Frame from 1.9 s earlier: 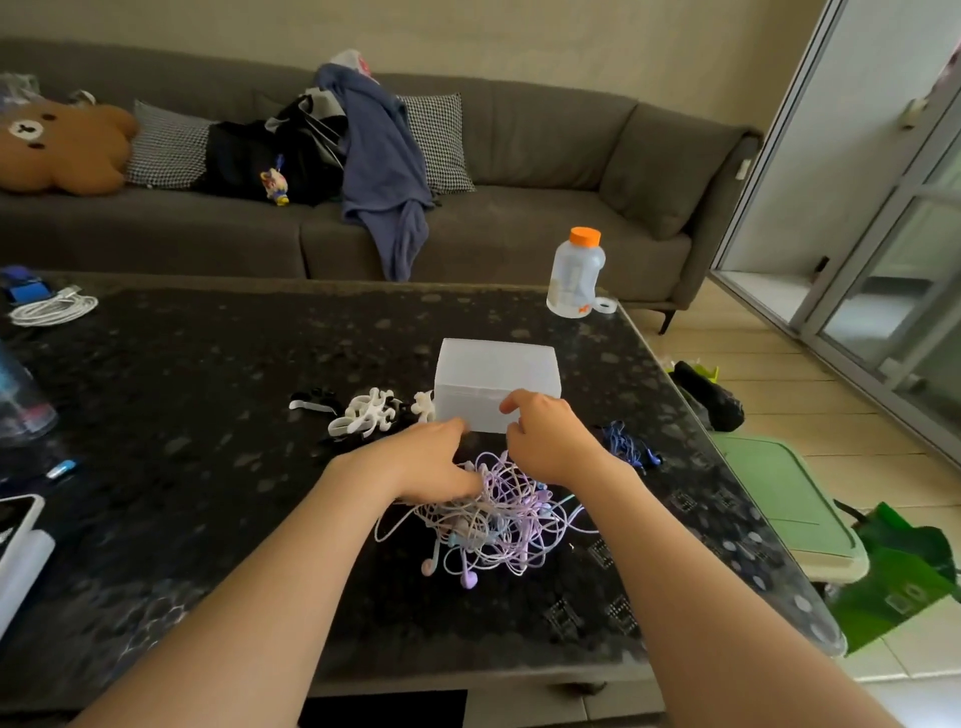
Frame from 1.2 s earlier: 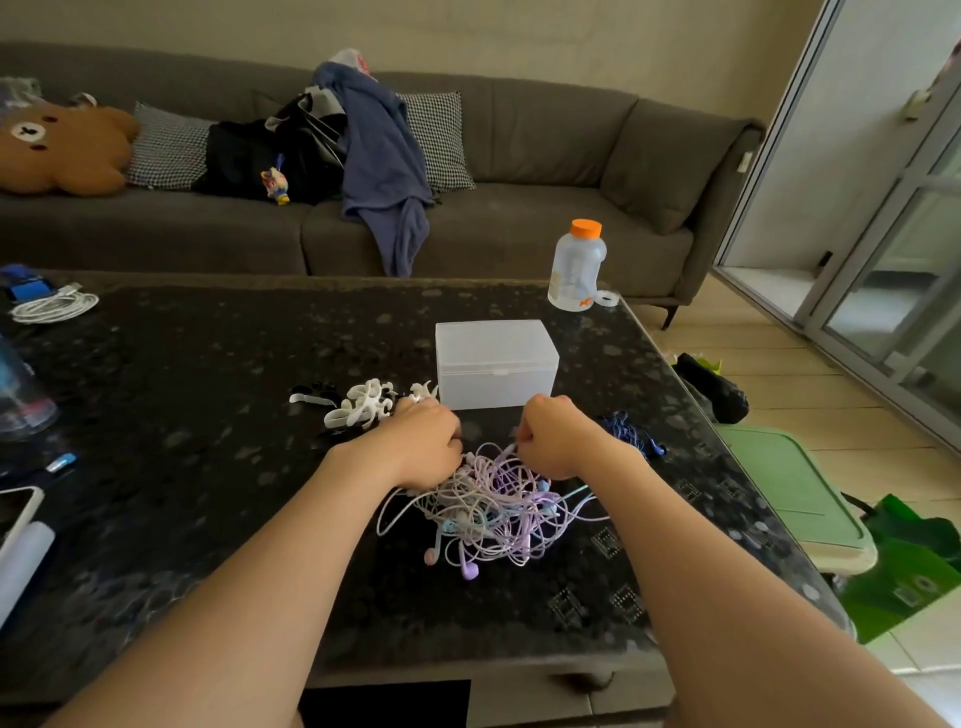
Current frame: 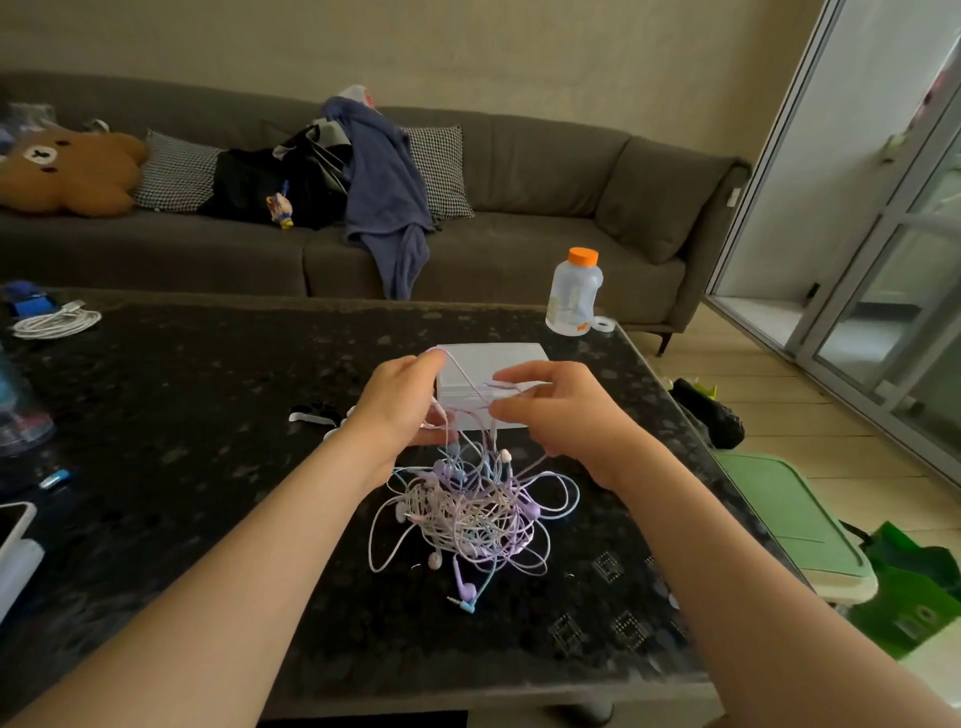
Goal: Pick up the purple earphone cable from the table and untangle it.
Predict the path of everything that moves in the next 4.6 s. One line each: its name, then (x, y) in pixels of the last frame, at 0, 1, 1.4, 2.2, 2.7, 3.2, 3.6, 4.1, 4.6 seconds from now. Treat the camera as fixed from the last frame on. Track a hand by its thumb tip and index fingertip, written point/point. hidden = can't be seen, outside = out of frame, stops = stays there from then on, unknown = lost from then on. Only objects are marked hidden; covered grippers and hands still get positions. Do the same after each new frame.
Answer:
purple earphone cable: (473, 405) (471, 394) (477, 394) (455, 384) (460, 393) (471, 394) (463, 394) (465, 401) (454, 409)
left hand: (442, 352)/(455, 371) (434, 400)/(460, 396) (470, 418)/(486, 400) (451, 373)/(470, 374) (445, 371)/(463, 378) (479, 424)/(478, 387) (469, 377)/(462, 387) (469, 366)/(483, 366) (441, 380)/(454, 383)
right hand: (493, 401)/(492, 381) (540, 337)/(520, 345) (558, 328)/(532, 339) (499, 387)/(505, 354) (481, 397)/(472, 396) (497, 382)/(492, 394) (493, 409)/(487, 420) (495, 407)/(479, 418) (497, 407)/(488, 420)

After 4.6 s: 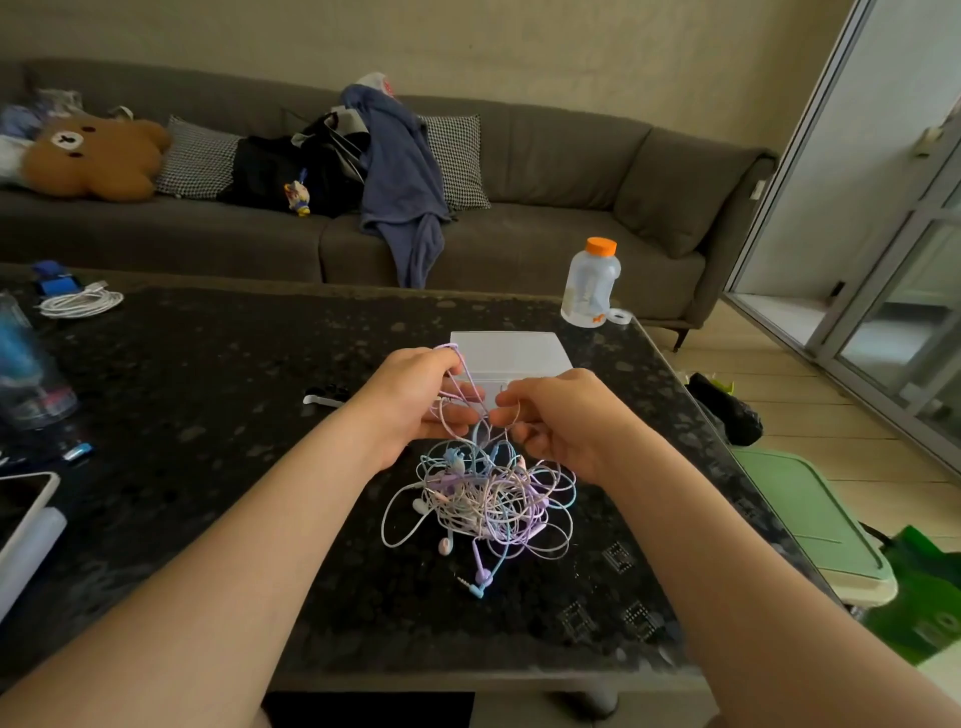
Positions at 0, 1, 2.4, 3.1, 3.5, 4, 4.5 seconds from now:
purple earphone cable: (468, 393) (517, 367) (495, 340) (488, 310) (458, 321) (422, 453) (473, 432)
tangled bundle of earphones: (483, 498) (481, 483) (460, 506) (484, 484) (479, 478) (448, 496) (471, 493)
left hand: (455, 364)/(469, 369) (427, 376)/(439, 394) (432, 327)/(458, 354) (483, 380)/(491, 351) (443, 345)/(475, 355) (432, 345)/(438, 394) (466, 349)/(479, 410)
right hand: (511, 393)/(502, 407) (638, 301)/(601, 304) (528, 408)/(531, 421) (557, 290)/(546, 308) (537, 315)/(538, 353) (469, 462)/(456, 476) (484, 373)/(445, 396)

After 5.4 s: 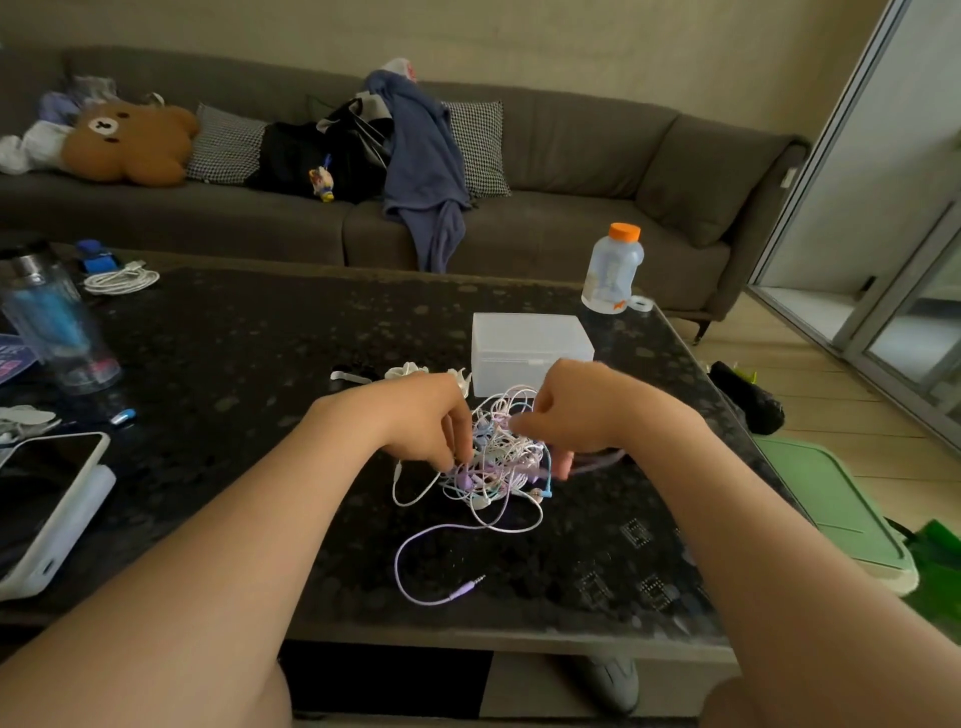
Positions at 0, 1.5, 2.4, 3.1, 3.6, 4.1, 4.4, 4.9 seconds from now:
purple earphone cable: (483, 480) (555, 465) (570, 439) (560, 446) (568, 438) (567, 441) (564, 433) (562, 430)
tangled bundle of earphones: (490, 458) (438, 442) (465, 446) (476, 434) (464, 442) (484, 453) (479, 452) (468, 457)
left hand: (448, 461)/(466, 463) (516, 393)/(485, 355) (465, 380)/(454, 387) (449, 335)/(472, 365) (448, 399)/(453, 399) (467, 449)/(491, 422) (497, 406)/(483, 402) (496, 388)/(483, 402)
right hand: (510, 421)/(546, 441) (636, 271)/(610, 277) (613, 275)/(600, 283) (531, 356)/(523, 327) (546, 335)/(549, 343) (586, 275)/(569, 289) (610, 261)/(578, 274) (622, 265)/(596, 277)

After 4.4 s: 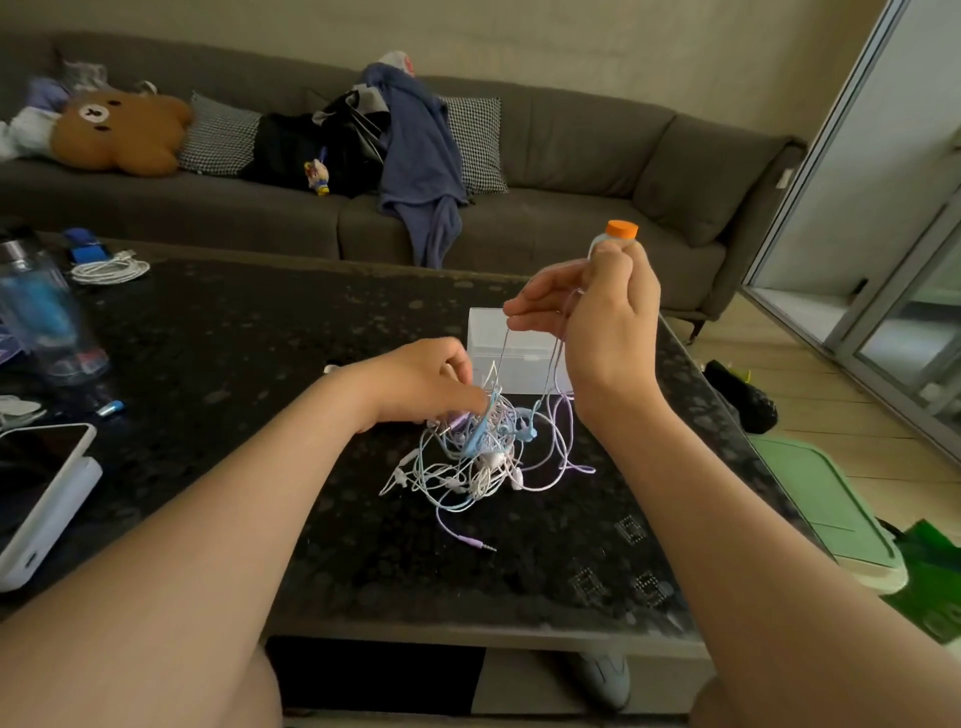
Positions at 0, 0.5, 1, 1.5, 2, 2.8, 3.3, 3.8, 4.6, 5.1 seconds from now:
purple earphone cable: (560, 428) (559, 425) (569, 454) (577, 464) (567, 482) (560, 474) (565, 480) (557, 479) (550, 479) (548, 480)
tangled bundle of earphones: (475, 446) (463, 451) (459, 455) (462, 440) (469, 430) (472, 428) (493, 435) (474, 430) (463, 424) (461, 438)
left hand: (493, 401)/(479, 396) (492, 382)/(478, 396) (500, 399)/(470, 394) (454, 370)/(462, 392) (481, 361)/(444, 376) (476, 351)/(483, 374) (486, 369)/(512, 374) (499, 361)/(504, 355) (481, 372)/(491, 363) (487, 400)/(492, 376)
right hand: (609, 254)/(578, 266) (621, 259)/(595, 270) (494, 372)/(500, 381) (517, 351)/(526, 354) (513, 311)/(510, 321) (531, 291)/(527, 298) (567, 289)/(559, 305) (540, 309)/(542, 301) (497, 342)/(498, 332) (505, 357)/(497, 364)

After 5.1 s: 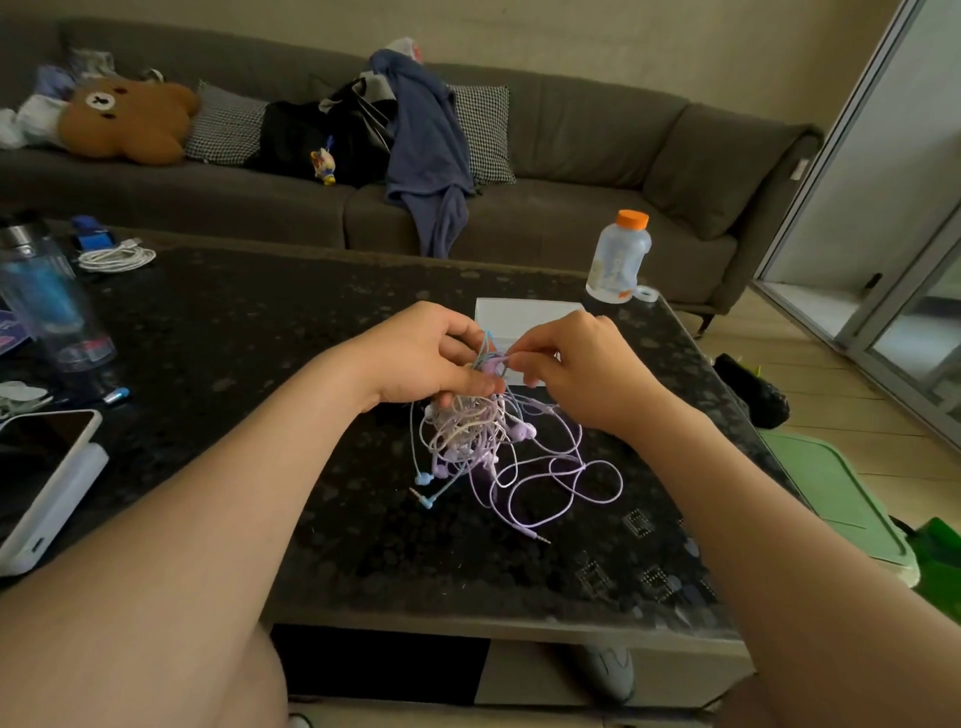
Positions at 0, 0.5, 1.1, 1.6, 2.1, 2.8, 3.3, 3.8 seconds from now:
tangled bundle of earphones: (467, 428) (461, 417) (462, 403) (442, 410) (447, 418) (448, 413) (460, 436) (458, 417)
left hand: (494, 390)/(500, 365) (483, 362)/(487, 357) (487, 319)/(482, 334) (437, 352)/(457, 336) (464, 394)/(503, 329) (470, 391)/(514, 319) (497, 429)/(540, 323) (492, 372)/(489, 342)
right hand: (513, 347)/(504, 354) (503, 359)/(505, 372) (529, 326)/(539, 344) (539, 354)/(550, 343) (509, 438)/(512, 416) (531, 382)/(510, 398) (513, 369)/(489, 383) (514, 341)/(507, 347)

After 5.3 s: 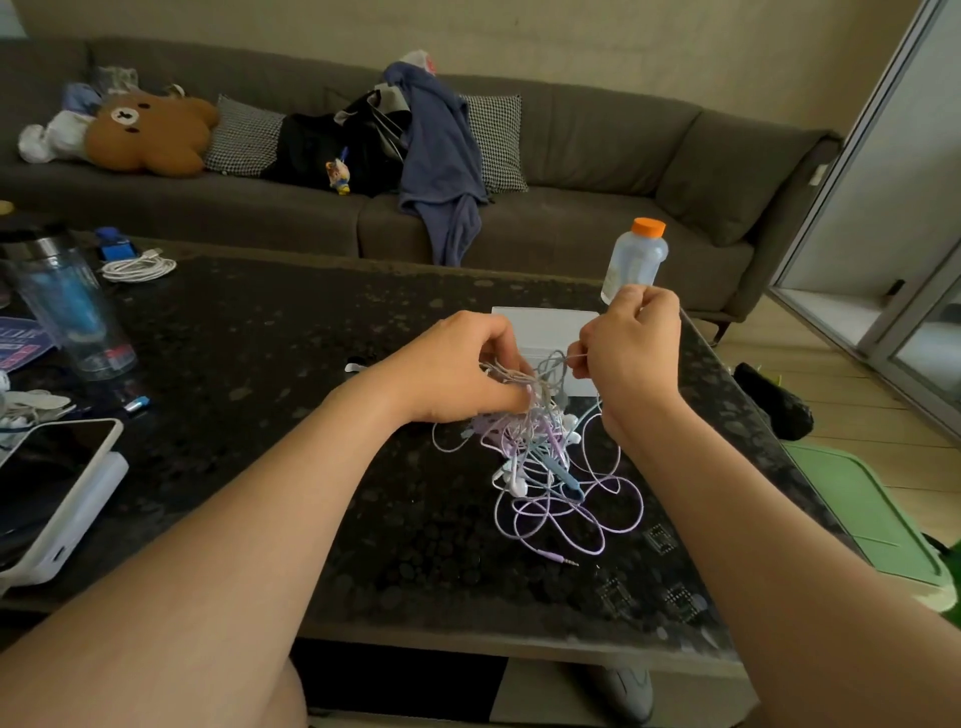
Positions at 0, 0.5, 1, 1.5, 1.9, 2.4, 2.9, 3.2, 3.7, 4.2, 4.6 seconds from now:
purple earphone cable: (580, 503) (586, 502) (592, 499) (599, 499) (597, 499) (583, 503) stops
tangled bundle of earphones: (529, 435) (502, 442) (511, 455) (506, 481) (501, 466) (474, 416) (453, 445) (458, 449) (463, 454) stops
left hand: (536, 402)/(518, 376) (553, 422)/(517, 395) (522, 412)/(549, 396) (569, 421)/(552, 430) (554, 401)/(547, 418) (524, 334)/(492, 368) (516, 385)/(502, 381) (504, 412)/(509, 362) (531, 415)/(534, 392) (538, 366)/(528, 399) (528, 371)/(505, 405)
right hand: (632, 286)/(620, 293) (647, 281)/(638, 285) (668, 282)/(660, 284) (659, 269)/(645, 270) (671, 257)/(660, 260) (673, 276)/(656, 272) (634, 283)/(621, 284) (630, 294)/(615, 293) (651, 330)/(622, 328) (584, 419)/(593, 435) (566, 468)/(587, 457)

